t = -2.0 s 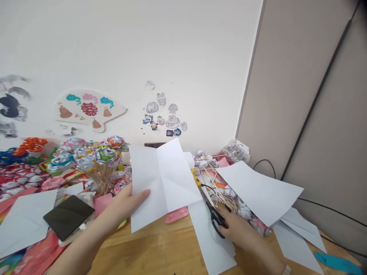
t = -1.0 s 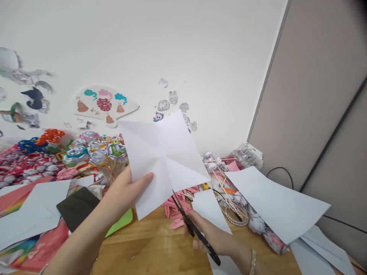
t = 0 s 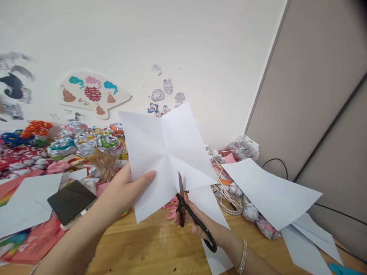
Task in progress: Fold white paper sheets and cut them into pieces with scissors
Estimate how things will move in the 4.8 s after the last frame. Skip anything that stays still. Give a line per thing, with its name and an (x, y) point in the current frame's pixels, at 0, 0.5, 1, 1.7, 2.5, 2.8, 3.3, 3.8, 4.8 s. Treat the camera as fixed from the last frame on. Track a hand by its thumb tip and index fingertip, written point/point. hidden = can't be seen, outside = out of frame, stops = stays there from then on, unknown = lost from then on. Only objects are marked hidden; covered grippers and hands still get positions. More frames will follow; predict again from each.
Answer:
left hand: (159, 169)/(152, 161) (160, 170)/(153, 165) (160, 169)/(154, 162) (158, 170)/(151, 162) (157, 172)/(151, 162) (148, 166)/(141, 154) (151, 166)/(147, 163) (149, 165)/(145, 162) (150, 166)/(145, 166)
right hand: (194, 229)/(176, 203) (194, 229)/(177, 201) (193, 227)/(177, 209) (189, 228)/(182, 216) (182, 227)/(182, 204) (181, 230)/(181, 203) (187, 230)/(183, 214) (186, 229)/(187, 222) (190, 229)/(189, 222)

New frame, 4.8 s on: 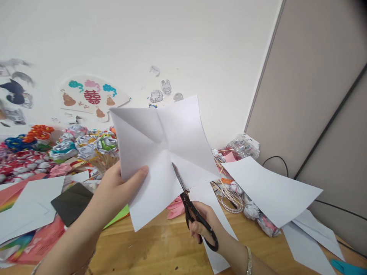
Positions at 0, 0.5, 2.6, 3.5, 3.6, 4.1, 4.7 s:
black-handled scissors: (190, 205) (190, 206) (195, 203) (199, 206) stops
creased white paper sheets: (165, 153) (165, 153) hidden (175, 162) stops
right hand: (190, 228)/(189, 221) (187, 229)/(189, 220) (195, 214)/(194, 217) (194, 212)/(192, 215) (193, 213)/(191, 215) (190, 215)/(191, 216) (198, 213)/(194, 215)

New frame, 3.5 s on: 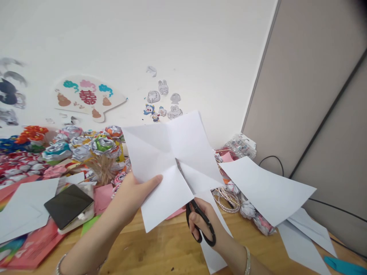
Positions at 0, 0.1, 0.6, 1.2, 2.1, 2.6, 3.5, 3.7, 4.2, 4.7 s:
black-handled scissors: (194, 206) (194, 207) (196, 209) (197, 207) (198, 212) (201, 214) (205, 219) (205, 219) (204, 213) (189, 197)
creased white paper sheets: (171, 163) (171, 163) (173, 163) (172, 165) (174, 167) (177, 170) (181, 174) (181, 174) (180, 174) (162, 176)
left hand: (162, 173)/(157, 166) (163, 174)/(158, 167) (163, 175)/(159, 168) (162, 176)/(155, 169) (165, 179)/(160, 173) (166, 180)/(162, 174) (171, 184)/(169, 180) (171, 183)/(169, 178) (169, 178)/(167, 174) (151, 166)/(148, 172)
right hand: (189, 212)/(188, 215) (189, 213)/(187, 215) (185, 215)/(187, 216) (193, 213)/(190, 215) (191, 215)/(190, 219) (190, 215)/(192, 226) (184, 214)/(195, 223) (185, 214)/(195, 219) (186, 214)/(192, 213) (202, 207)/(195, 220)

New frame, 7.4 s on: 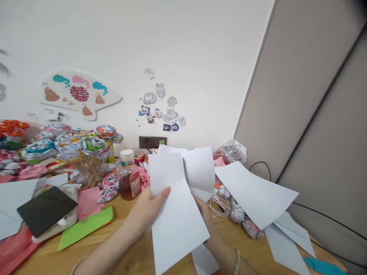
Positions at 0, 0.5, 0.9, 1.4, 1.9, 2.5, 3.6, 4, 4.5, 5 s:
black-handled scissors: (189, 187) (198, 207) (199, 206) (198, 206) (197, 205) (196, 202) (193, 203) (191, 203) (220, 244) (224, 246)
creased white paper sheets: (175, 206) (174, 208) (176, 210) (176, 211) (176, 211) (174, 211) (165, 202) (150, 209) (139, 214) (141, 222)
white paper half-sheet piece: hidden hidden hidden hidden hidden hidden (179, 184) (179, 184) (179, 184) (169, 187)
left hand: (171, 187)/(170, 187) (172, 189)/(172, 189) (173, 191)/(173, 192) (173, 191)/(173, 192) (172, 191)/(173, 192) (172, 190)/(172, 190) (165, 188)/(165, 185) (151, 196)/(150, 197) (140, 202)/(140, 202) (144, 206)/(145, 209)
right hand: (185, 205)/(182, 206) (185, 204)/(182, 201) (190, 195)/(181, 196) (187, 207)/(188, 208) (187, 207)/(183, 201) (187, 206)/(185, 207) unknown

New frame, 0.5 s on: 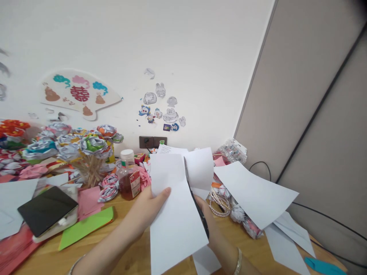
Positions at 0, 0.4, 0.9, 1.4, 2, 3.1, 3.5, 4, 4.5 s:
black-handled scissors: (197, 206) (198, 205) (198, 206) (197, 204) (196, 202) (192, 202) (190, 203) (219, 244) (223, 245)
creased white paper sheets: (174, 208) (176, 210) (176, 210) (176, 211) (174, 210) (165, 202) (150, 208) (139, 214) (141, 222)
white paper half-sheet piece: hidden hidden hidden hidden hidden (179, 183) (179, 183) (179, 183) (169, 186)
left hand: (172, 189)/(172, 189) (173, 190)/(173, 192) (173, 191)/(173, 192) (172, 191)/(173, 192) (172, 190)/(172, 190) (165, 188)/(165, 185) (151, 196)/(150, 197) (140, 201)/(140, 202) (144, 206)/(145, 209)
right hand: (185, 204)/(181, 200) (189, 194)/(181, 196) (187, 207)/(187, 208) (187, 207)/(183, 201) (187, 206)/(185, 207) unknown

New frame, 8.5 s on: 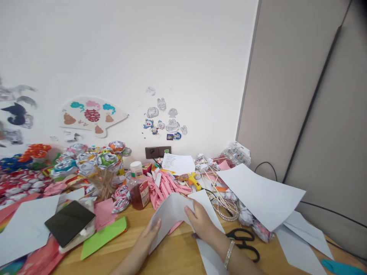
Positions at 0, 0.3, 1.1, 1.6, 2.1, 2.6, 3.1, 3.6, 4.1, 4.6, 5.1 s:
creased white paper sheets: (171, 212) (168, 218) (166, 231) (172, 232) (175, 238) (168, 229) (163, 222) (170, 228) (164, 222) (160, 219) (165, 223)
right hand: (185, 208)/(182, 199) (163, 246)/(168, 208) (172, 222)/(170, 211) (178, 212)/(179, 224) (183, 207)/(189, 221) (173, 232)/(181, 241) (173, 225)/(187, 236) (178, 218)/(189, 233) (173, 225)/(184, 236) (174, 222)/(184, 235) (175, 222)/(185, 235)

